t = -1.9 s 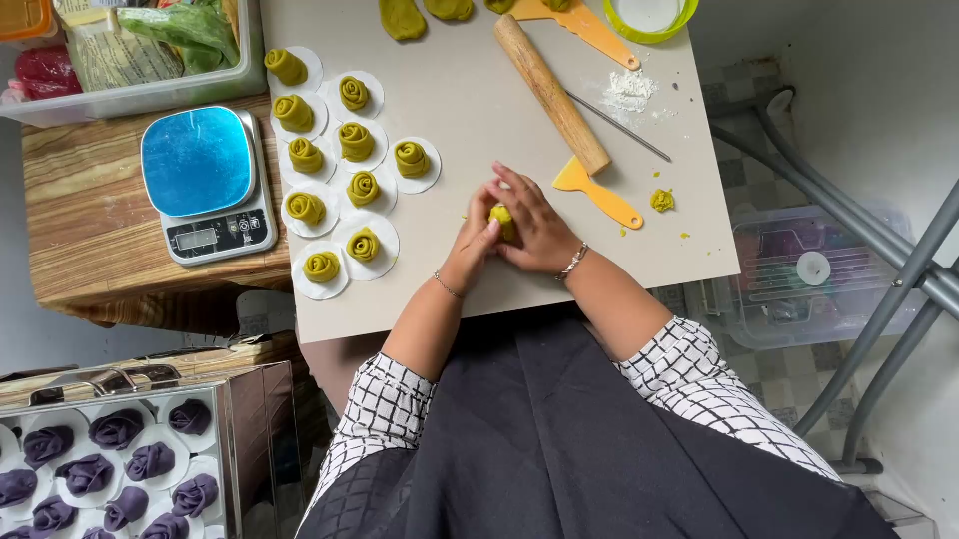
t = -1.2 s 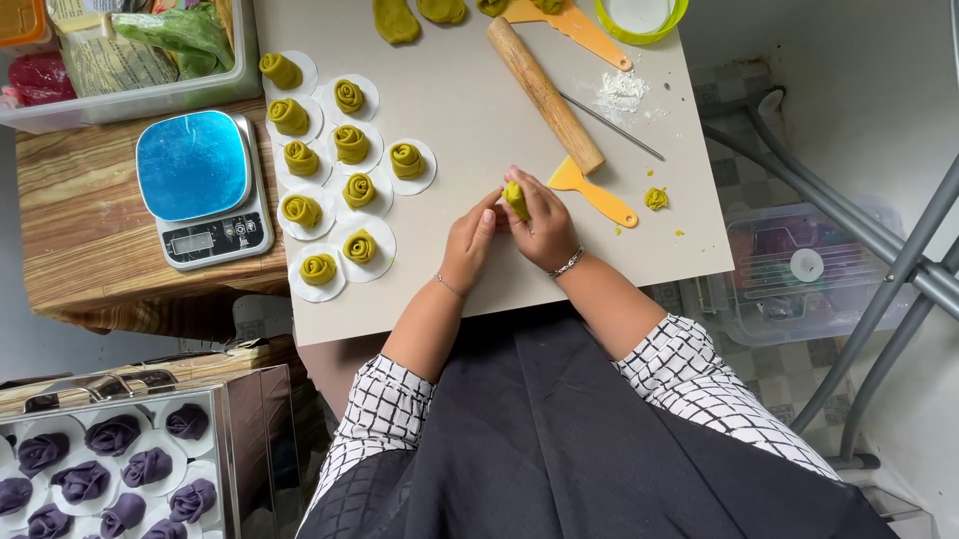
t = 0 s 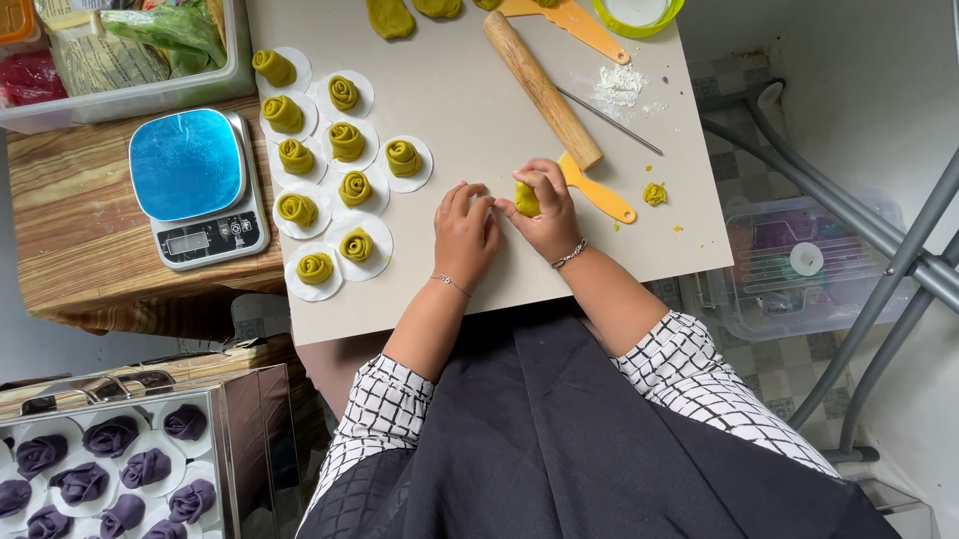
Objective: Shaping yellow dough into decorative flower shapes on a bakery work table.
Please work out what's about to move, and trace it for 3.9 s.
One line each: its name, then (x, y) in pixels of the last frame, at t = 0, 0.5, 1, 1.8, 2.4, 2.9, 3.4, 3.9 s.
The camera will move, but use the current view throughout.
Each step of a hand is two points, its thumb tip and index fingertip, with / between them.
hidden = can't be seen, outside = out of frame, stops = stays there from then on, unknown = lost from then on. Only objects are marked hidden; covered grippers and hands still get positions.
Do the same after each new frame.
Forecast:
small lump of yellow dough: (526, 198) (543, 201) (543, 211) (536, 197) (535, 197) (535, 197) (537, 180) (532, 188)
right hand: (499, 199)/(517, 178) (518, 182)/(513, 175) (517, 188)/(537, 220) (511, 197)/(519, 185) (513, 190)/(521, 217) (510, 197)/(535, 186) (525, 180)/(527, 159) (526, 189)/(518, 185)

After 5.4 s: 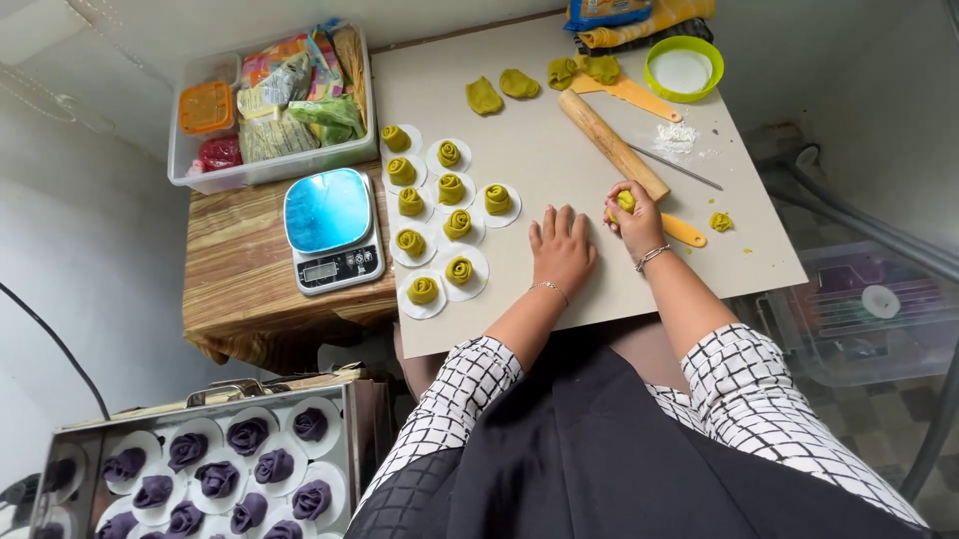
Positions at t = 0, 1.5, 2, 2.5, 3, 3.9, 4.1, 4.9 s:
small lump of yellow dough: (625, 201) (619, 204) (619, 202) (613, 211) (619, 201) (584, 187) (589, 190) hidden
left hand: (586, 248)/(583, 221) (586, 240)/(583, 212) (589, 237)/(584, 206) (591, 236)/(585, 205) (587, 239)/(585, 208) (571, 229)/(576, 212) (559, 200)/(562, 188) (543, 184)/(558, 169)
right hand: (610, 200)/(611, 195) (602, 204)/(599, 197) (594, 192)/(598, 195) (592, 207)/(586, 202) (599, 195)/(605, 189) (564, 178)/(562, 175) (575, 167)/(567, 181) (592, 191)/(545, 170)

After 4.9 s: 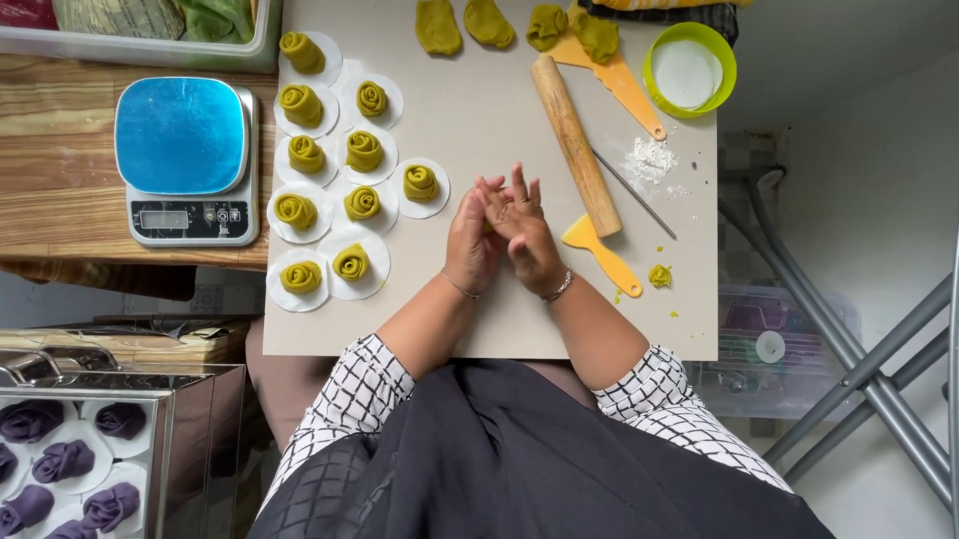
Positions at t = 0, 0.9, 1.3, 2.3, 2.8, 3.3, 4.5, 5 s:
small lump of yellow dough: hidden (501, 243) (524, 219) (514, 223) (501, 204) (515, 208) (507, 258) (504, 265)
left hand: (473, 197)/(498, 178) (512, 208)/(515, 249) (530, 218)/(533, 187) (503, 199)/(524, 213) (489, 198)/(499, 172) (513, 217)/(513, 194) (492, 277)/(479, 236) (487, 266)/(473, 236)
right hand: (518, 251)/(474, 190) (544, 193)/(510, 199) (556, 189)/(528, 181) (531, 202)/(501, 187) (492, 212)/(508, 162) (527, 211)/(511, 212) (494, 281)/(504, 227) (502, 273)/(496, 252)

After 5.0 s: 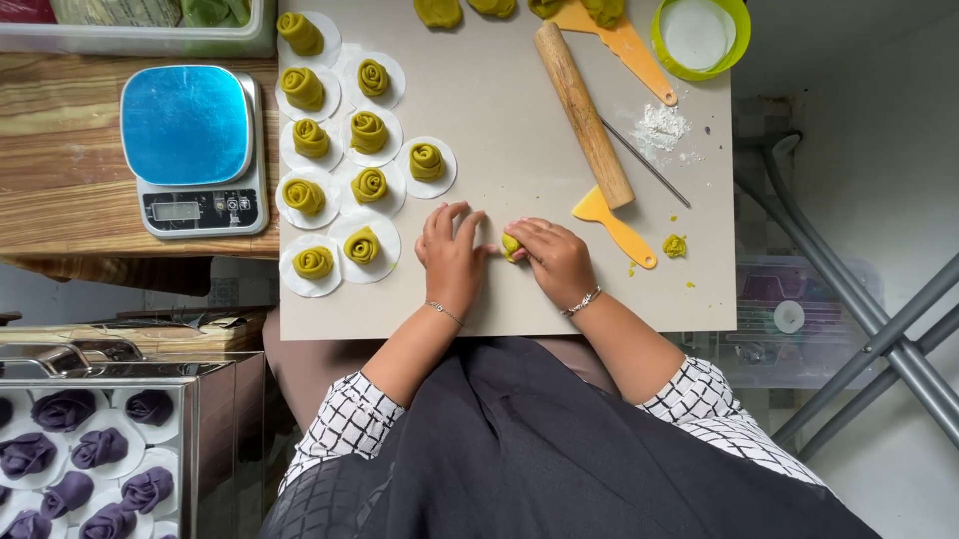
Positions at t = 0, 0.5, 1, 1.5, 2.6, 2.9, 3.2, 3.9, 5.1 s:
small lump of yellow dough: (512, 244) (518, 245) hidden hidden hidden (526, 259) (517, 243) hidden (526, 235)
left hand: (495, 247)/(480, 216) (456, 240)/(472, 207) (458, 241)/(472, 213) (461, 240)/(474, 219) (468, 235)/(476, 229) stops
right hand: (511, 252)/(505, 231) (507, 263)/(513, 218) (522, 267)/(511, 240) (538, 274)/(504, 241) (513, 269)/(501, 242) (517, 275)/(509, 256) (505, 255)/(505, 220) (496, 255)/(492, 216) (512, 247)/(502, 215)

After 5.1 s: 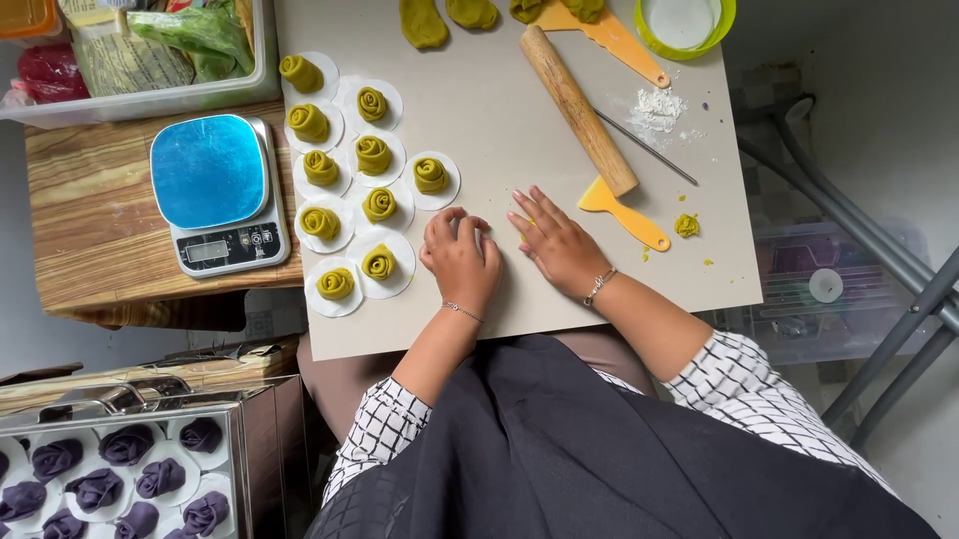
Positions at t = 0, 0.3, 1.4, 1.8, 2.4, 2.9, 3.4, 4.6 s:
small lump of yellow dough: (533, 234) (535, 240) (542, 261) (531, 243) (546, 262) (537, 264) hidden (525, 246)
right hand: (521, 247)/(508, 217) (544, 276)/(524, 252) (545, 269)/(521, 244) (525, 254)/(514, 220) (559, 254)/(537, 213) (535, 286)/(529, 250) (517, 274)/(507, 262) (509, 255)/(510, 216)

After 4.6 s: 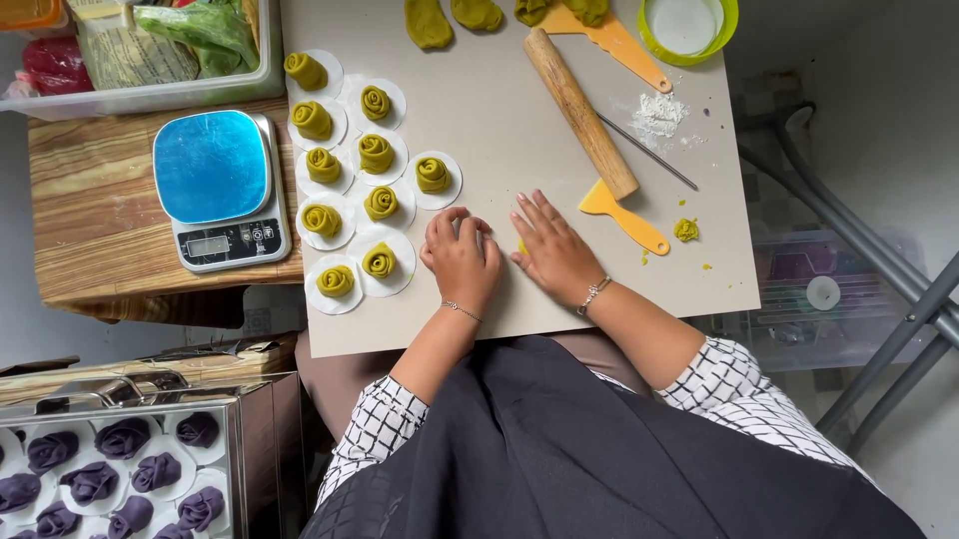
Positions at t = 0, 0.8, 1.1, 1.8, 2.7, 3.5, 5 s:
small lump of yellow dough: (526, 247) (536, 245) (539, 244) (531, 245) (542, 249) (554, 249) (524, 235)
right hand: (510, 256)/(511, 216) (521, 281)/(507, 254) (531, 256)/(527, 218) (509, 253)/(512, 210) (536, 271)/(532, 218) (548, 268)/(541, 230) (509, 269)/(501, 239)

